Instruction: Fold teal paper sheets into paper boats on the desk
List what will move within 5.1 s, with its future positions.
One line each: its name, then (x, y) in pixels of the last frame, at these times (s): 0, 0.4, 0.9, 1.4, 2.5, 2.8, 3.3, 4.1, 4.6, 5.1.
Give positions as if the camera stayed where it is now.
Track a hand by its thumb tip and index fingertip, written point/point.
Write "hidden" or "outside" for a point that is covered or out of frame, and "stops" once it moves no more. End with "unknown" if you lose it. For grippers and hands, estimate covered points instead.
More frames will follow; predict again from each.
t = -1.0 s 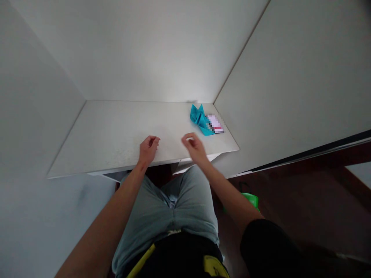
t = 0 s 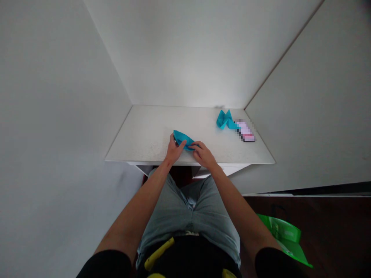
teal origami paper: (184, 140) (187, 141) (189, 141) (188, 144) (197, 143) (200, 144) (199, 143) (202, 143) (200, 143) (201, 146)
left hand: (186, 140)/(179, 133) (179, 137)/(179, 135) (179, 141)/(181, 134) (180, 138)/(180, 139) (182, 140)/(186, 140) (188, 143)/(186, 141) (186, 144)/(185, 141) (189, 144)/(189, 142) (186, 139)/(187, 140) (195, 155)/(195, 154)
right hand: (194, 151)/(187, 148) (195, 149)/(193, 144) (199, 147)/(197, 145) (201, 147)/(199, 147) (212, 141)/(212, 140) (213, 141)/(214, 139) (215, 140)/(216, 138) (217, 139)/(217, 137) (219, 138)/(220, 136) (210, 142)/(214, 134)

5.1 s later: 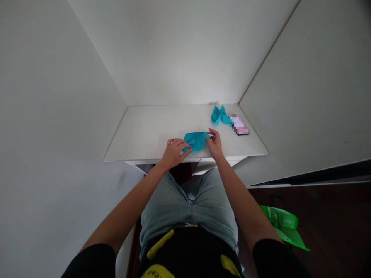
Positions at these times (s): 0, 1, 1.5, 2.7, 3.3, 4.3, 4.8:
teal origami paper: (196, 141) (194, 148) (194, 139) (188, 126) (184, 140) (155, 138) (141, 136)
left hand: (190, 151)/(190, 149) (195, 132)/(195, 134) (176, 125)/(177, 128) (178, 130)/(176, 132) (160, 140)/(157, 135) (158, 141)/(158, 135) (152, 141)/(147, 134)
right hand: (205, 137)/(209, 130) (199, 139)/(200, 139) (207, 134)/(206, 135) (199, 138)/(198, 136) (204, 141)/(209, 133) (207, 155)/(200, 139) unknown

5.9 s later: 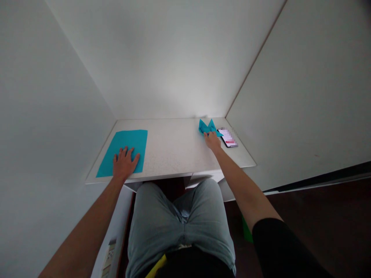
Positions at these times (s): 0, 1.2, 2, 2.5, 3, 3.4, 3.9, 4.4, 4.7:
left hand: (137, 154)/(132, 148) (164, 150)/(161, 153) (164, 150)/(165, 148) (166, 146)/(167, 145) (165, 147)/(160, 145) (165, 150)/(165, 149) (163, 150)/(165, 151) stops

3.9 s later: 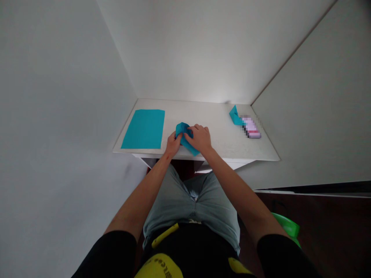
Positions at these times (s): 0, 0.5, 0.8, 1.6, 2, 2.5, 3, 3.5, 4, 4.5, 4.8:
teal origami paper: (186, 137) (187, 137) (187, 134) (196, 135) (198, 138) (195, 141) (198, 140) (198, 140) (199, 152) (173, 111) (149, 119)
left hand: (182, 133)/(183, 134) (182, 131)/(184, 134) (181, 131)/(182, 132) (178, 129)/(179, 131) (179, 130)/(180, 134) (179, 129)/(179, 133) (192, 136)/(189, 128) (197, 146)/(190, 133) (179, 172)/(189, 155) (144, 119)/(144, 123) (132, 130)/(138, 116)
right hand: (186, 133)/(188, 130) (187, 126)/(188, 124) (188, 125)/(188, 127) (222, 122)/(219, 128) (221, 127)/(226, 127) (212, 144)/(212, 136) (209, 137)/(207, 130) (208, 137)/(210, 128) (228, 127)/(229, 122) (233, 128)/(233, 123) (231, 129)/(232, 123)

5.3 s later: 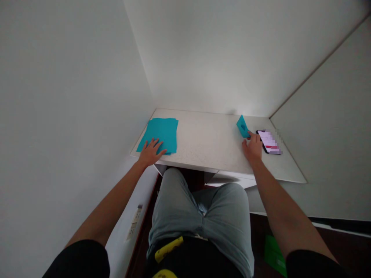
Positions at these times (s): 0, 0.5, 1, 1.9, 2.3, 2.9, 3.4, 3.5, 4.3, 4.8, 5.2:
teal origami paper: (243, 127) (214, 144) (215, 154) (213, 151) (214, 151) (210, 145) (215, 149) (216, 149) (216, 149) (211, 149) (209, 148)
left hand: (164, 151)/(163, 142) (197, 142)/(193, 133) (210, 148)/(210, 145) (208, 147)/(207, 141) (209, 149)/(211, 147) (208, 147)/(209, 144) (210, 148)/(208, 139) (210, 148)/(210, 141) (210, 148)/(209, 142) (205, 146)/(206, 140) (207, 146)/(207, 138)
right hand: (244, 141)/(247, 133) (225, 146)/(222, 144) (220, 151)/(217, 147) (218, 143)/(219, 145) (224, 142)/(225, 144) (211, 148)/(214, 151) (213, 146)/(217, 150) (214, 145)/(218, 150) (214, 146)/(217, 148) (217, 149)/(217, 149) (215, 154)/(215, 153)

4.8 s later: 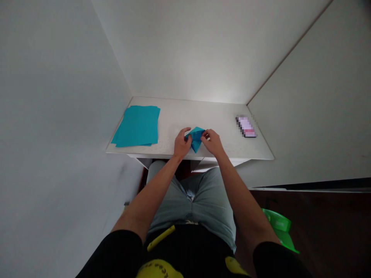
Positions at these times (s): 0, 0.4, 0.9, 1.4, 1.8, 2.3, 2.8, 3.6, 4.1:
teal origami paper: (196, 138) (194, 137) (200, 140) (199, 144) (199, 146) (201, 147) (202, 146) (197, 141) (194, 139)
left hand: (190, 135)/(191, 129) (192, 135)/(191, 127) (191, 134)/(189, 126) (194, 138)/(196, 131) (193, 134)/(194, 132) (199, 136)/(201, 133) (200, 134)/(199, 134) (179, 124)/(179, 125) (171, 119)/(171, 120)
right hand: (202, 137)/(202, 137) (201, 142)/(201, 142) (209, 138)/(212, 139) (200, 139)/(202, 135) (203, 137)/(201, 136) (206, 136)/(202, 138) (206, 137)/(202, 138) (215, 132)/(209, 130) (217, 129)/(212, 126)

